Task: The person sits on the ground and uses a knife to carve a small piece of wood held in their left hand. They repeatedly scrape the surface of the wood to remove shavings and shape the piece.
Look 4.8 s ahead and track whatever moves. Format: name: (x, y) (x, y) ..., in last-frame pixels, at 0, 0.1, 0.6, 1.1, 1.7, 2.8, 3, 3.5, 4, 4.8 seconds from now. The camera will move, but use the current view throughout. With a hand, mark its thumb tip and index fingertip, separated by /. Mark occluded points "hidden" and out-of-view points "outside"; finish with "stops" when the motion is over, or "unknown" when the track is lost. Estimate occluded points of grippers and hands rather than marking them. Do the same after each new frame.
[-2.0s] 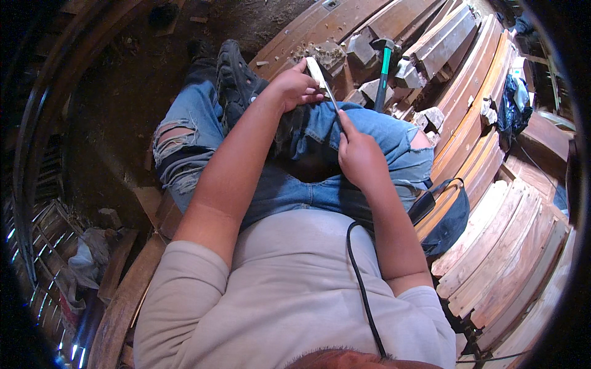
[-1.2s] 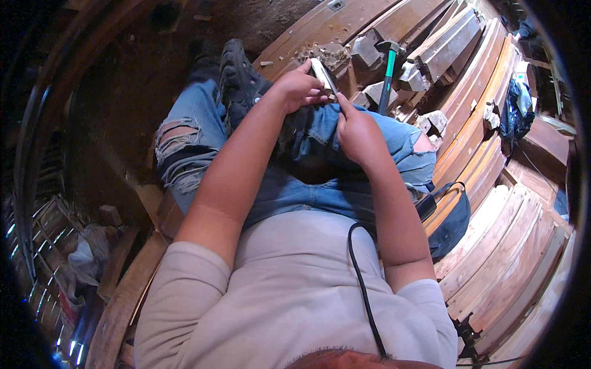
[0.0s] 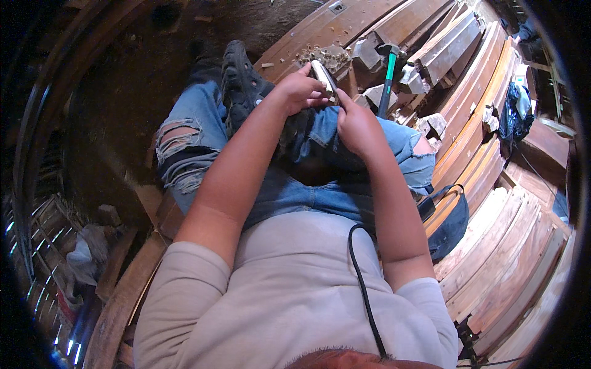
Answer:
carving knife: (331, 81) (332, 88) (335, 96) (334, 91) (326, 72) (327, 78) (324, 70) (333, 89) (327, 79) (331, 84)
left hand: (324, 87)/(312, 63) (325, 86)/(318, 65) stops
right hand: (341, 110)/(340, 92) (344, 123)/(342, 103) (350, 136)/(348, 114) (346, 130)/(345, 107) (333, 100)/(332, 83) (337, 109)/(337, 91) (333, 97)/(332, 83) (344, 126)/(343, 105) (336, 112)/(336, 93) (344, 120)/(342, 100)

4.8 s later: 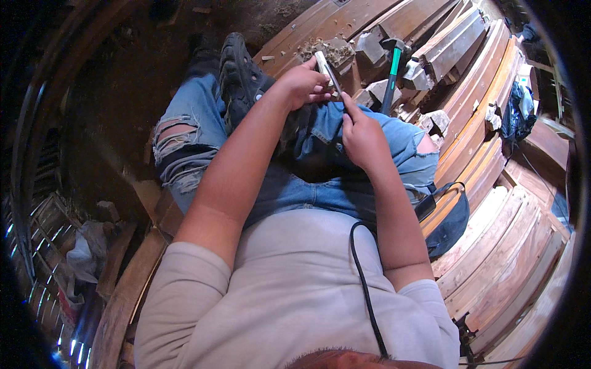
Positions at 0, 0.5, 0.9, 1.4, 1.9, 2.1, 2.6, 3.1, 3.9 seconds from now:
carving knife: (334, 80) (331, 70) (339, 91) (335, 88) (332, 80) (330, 77) (333, 73) (342, 94) (337, 82)
right hand: (346, 117)/(345, 96) (339, 99)/(338, 82) (351, 133)/(350, 111) (347, 130)/(347, 107) unknown

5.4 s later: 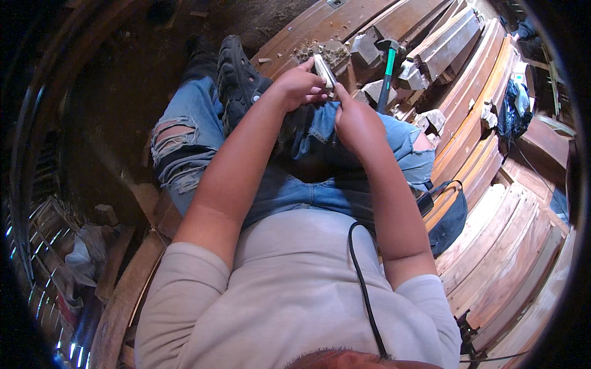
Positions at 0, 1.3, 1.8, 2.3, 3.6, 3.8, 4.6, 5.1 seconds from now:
right hand: (342, 108)/(339, 86) (346, 113)/(343, 94) (343, 115)/(340, 94) (337, 106)/(336, 86) (337, 106)/(335, 87) (334, 96)/(335, 78) (342, 114)/(340, 94) (340, 103)/(338, 84)

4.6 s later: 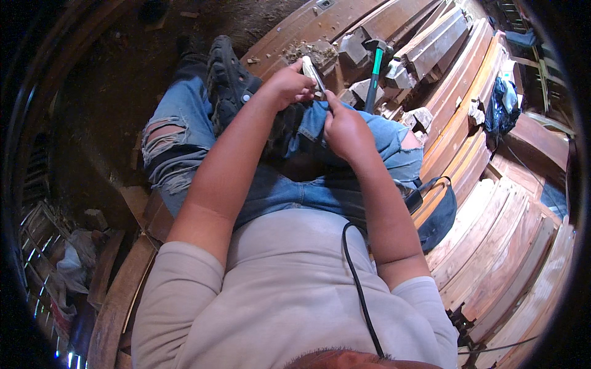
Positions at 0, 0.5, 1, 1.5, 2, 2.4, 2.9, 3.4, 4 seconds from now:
right hand: (330, 113)/(328, 93) (329, 103)/(327, 84) (328, 107)/(327, 89) (334, 116)/(333, 95) (332, 113)/(330, 94) (330, 110)/(330, 91) (324, 105)/(324, 86) (320, 93)/(320, 77) (325, 104)/(324, 86)

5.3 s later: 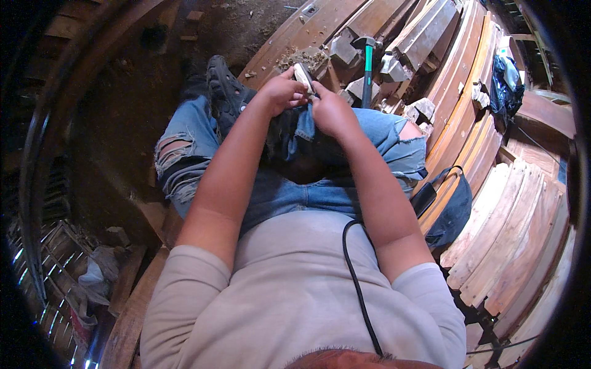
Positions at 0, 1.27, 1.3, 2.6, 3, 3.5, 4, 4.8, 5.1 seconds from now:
carving knife: (308, 77) (310, 81) (310, 80) (316, 98) (313, 96) (320, 94) (316, 98) (322, 100) (320, 100)
left hand: (307, 85)/(300, 68) (308, 86)/(310, 80) (308, 87)/(310, 80) (305, 87)/(309, 75) (304, 88)/(309, 73) (304, 87)/(309, 74) (303, 84)/(307, 75) (306, 82)/(310, 76) (307, 84)/(310, 80)
right hand: (316, 98)/(315, 83) (320, 106)/(318, 89) (320, 106)/(318, 89) (333, 134)/(330, 112) (329, 133)/(326, 111) (335, 131)/(332, 110) (333, 137)/(330, 115) (339, 136)/(336, 114) (339, 136)/(335, 114)

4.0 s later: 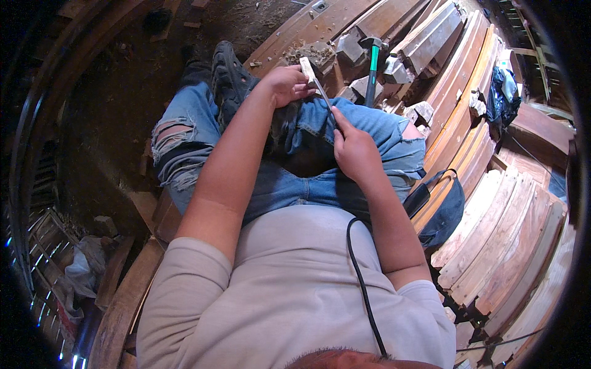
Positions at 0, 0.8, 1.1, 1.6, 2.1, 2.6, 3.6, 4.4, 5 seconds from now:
right hand: (337, 132)/(335, 110) (343, 131)/(341, 109) (343, 131)/(340, 109) (342, 131)/(339, 109) (342, 131)/(339, 110) (333, 116)/(330, 97) (339, 132)/(337, 110) (332, 124)/(331, 104) (337, 130)/(335, 108)

